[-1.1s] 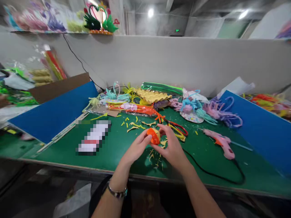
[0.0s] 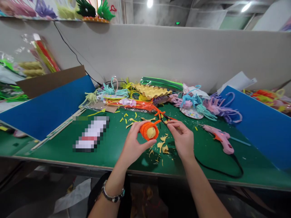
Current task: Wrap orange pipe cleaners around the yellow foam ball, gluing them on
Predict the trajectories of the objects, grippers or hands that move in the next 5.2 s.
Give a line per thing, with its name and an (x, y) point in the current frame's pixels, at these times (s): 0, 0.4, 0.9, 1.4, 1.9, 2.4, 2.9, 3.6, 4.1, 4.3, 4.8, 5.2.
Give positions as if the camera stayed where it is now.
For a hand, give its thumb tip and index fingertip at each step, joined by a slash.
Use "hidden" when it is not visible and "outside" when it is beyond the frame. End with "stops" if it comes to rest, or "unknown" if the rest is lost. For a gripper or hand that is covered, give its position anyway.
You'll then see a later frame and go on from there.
yellow foam ball wrapped in orange pipe cleaner: (150, 131) (149, 131) (151, 130) (141, 128) (130, 122) (134, 124) (145, 129) (148, 139) (145, 134) (146, 135) stops
long orange pipe cleaner: hidden hidden hidden hidden hidden hidden hidden hidden hidden hidden (155, 109) (152, 102)
left hand: (155, 139)/(150, 123) (147, 134)/(152, 124) (150, 137)/(151, 123) (137, 129)/(141, 126) (125, 121)/(131, 121) (132, 123)/(134, 121) (146, 129)/(142, 122) (152, 137)/(154, 133) (147, 132)/(150, 127) (149, 133)/(149, 130) (149, 137)/(148, 132) (118, 131)/(103, 118)
right hand: (168, 125)/(168, 128) (174, 123)/(167, 124) (158, 134)/(153, 124) (173, 122)/(171, 123) (202, 120)/(197, 119) (182, 123)/(177, 122) (161, 125)/(157, 121) (156, 134)/(153, 130) (154, 134)/(147, 128) (154, 133)/(152, 132) (159, 111)/(160, 110) (160, 100)/(159, 99)

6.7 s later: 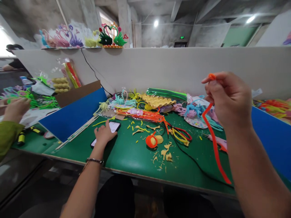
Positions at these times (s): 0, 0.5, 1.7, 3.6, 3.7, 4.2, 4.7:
long orange pipe cleaner: (212, 133) (194, 162) (187, 160) (189, 158) (189, 157) (159, 132) (156, 137)
left hand: (115, 131)/(107, 121) (116, 132)/(105, 121) (102, 141)/(94, 130) unknown
right hand: (209, 84)/(201, 84) (187, 115)/(184, 116) (177, 119)/(172, 124) (179, 120)/(175, 130) (178, 119)/(173, 128) (162, 132)/(157, 134) (160, 135)/(155, 137)

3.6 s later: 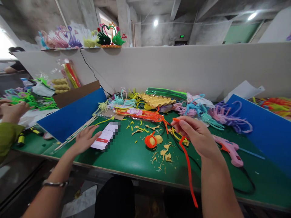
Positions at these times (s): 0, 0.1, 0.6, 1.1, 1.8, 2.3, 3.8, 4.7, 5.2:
yellow foam ball wrapped in orange pipe cleaner: (151, 142) (151, 142) (151, 142) (150, 142) (150, 144) (150, 144) (150, 144) (150, 157) (153, 150)
long orange pipe cleaner: (188, 159) (188, 157) (159, 132) (156, 137) (196, 204) (195, 203) (190, 201) (152, 147) (191, 159)
right hand: (178, 120)/(173, 130) (177, 119)/(172, 128) (161, 132)/(157, 134) (159, 135)/(155, 136) (156, 143)/(151, 137) (155, 140)/(150, 138) (153, 138)/(153, 141) (151, 145)/(147, 148) (153, 140)/(153, 143)

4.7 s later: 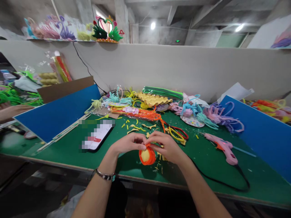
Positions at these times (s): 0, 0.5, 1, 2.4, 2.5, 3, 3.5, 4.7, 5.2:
yellow foam ball wrapped in orange pipe cleaner: (147, 156) (151, 149) (151, 147) (146, 150) (146, 150) (147, 143) (148, 137) (146, 144) (147, 143)
long orange pipe cleaner: (149, 146) (189, 158) (155, 137) (200, 159) (195, 155) (196, 160) (160, 135) (201, 143) (201, 140)
left hand: (150, 149)/(144, 149) (150, 143)/(148, 144) (151, 140)/(147, 142) (148, 143)/(146, 145) (149, 143)/(146, 145) (149, 138)/(146, 142) (149, 133)/(147, 138) (147, 136)/(143, 141) (148, 137)/(146, 141)
right hand: (148, 144)/(143, 147) (149, 139)/(150, 142) (151, 136)/(148, 137) (152, 142)/(146, 143) (151, 143)/(147, 144) (153, 140)/(152, 144) (153, 135)/(151, 136) (153, 138)/(151, 140) (154, 138)/(154, 143)

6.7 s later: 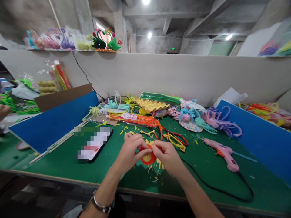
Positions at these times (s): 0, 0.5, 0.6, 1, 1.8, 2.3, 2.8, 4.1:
yellow foam ball wrapped in orange pipe cleaner: (148, 156) (145, 150) (145, 150) (147, 152) (143, 147) (150, 155) (148, 142) (145, 140)
long orange pipe cleaner: (151, 147) (157, 147) (157, 147) (155, 144) (156, 137) (148, 148) (149, 140) (146, 138)
left hand: (153, 146)/(145, 153) (149, 143)/(143, 149) (149, 143)/(143, 149) (149, 144)/(144, 150) (142, 140)/(140, 145) (148, 149)/(145, 152) (146, 143)/(145, 148) (143, 140)/(141, 147)
right hand: (151, 148)/(160, 156) (149, 143)/(155, 152) (150, 144)/(152, 150) (161, 133)/(161, 141) (169, 167)/(152, 141) (151, 146)/(152, 149) (152, 143)/(153, 150) (150, 142)/(147, 149)

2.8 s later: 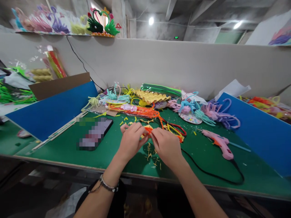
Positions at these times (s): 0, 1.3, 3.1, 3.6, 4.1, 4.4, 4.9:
yellow foam ball wrapped in orange pipe cleaner: (148, 131) (145, 130) (150, 131) (153, 131) (148, 136) (148, 136) (150, 140)
right hand: (152, 132)/(152, 139) (150, 131)/(147, 139) (157, 130)/(155, 135) (160, 129)/(157, 133) (155, 131)/(156, 140) (153, 132)/(151, 137) (155, 135)/(152, 136)

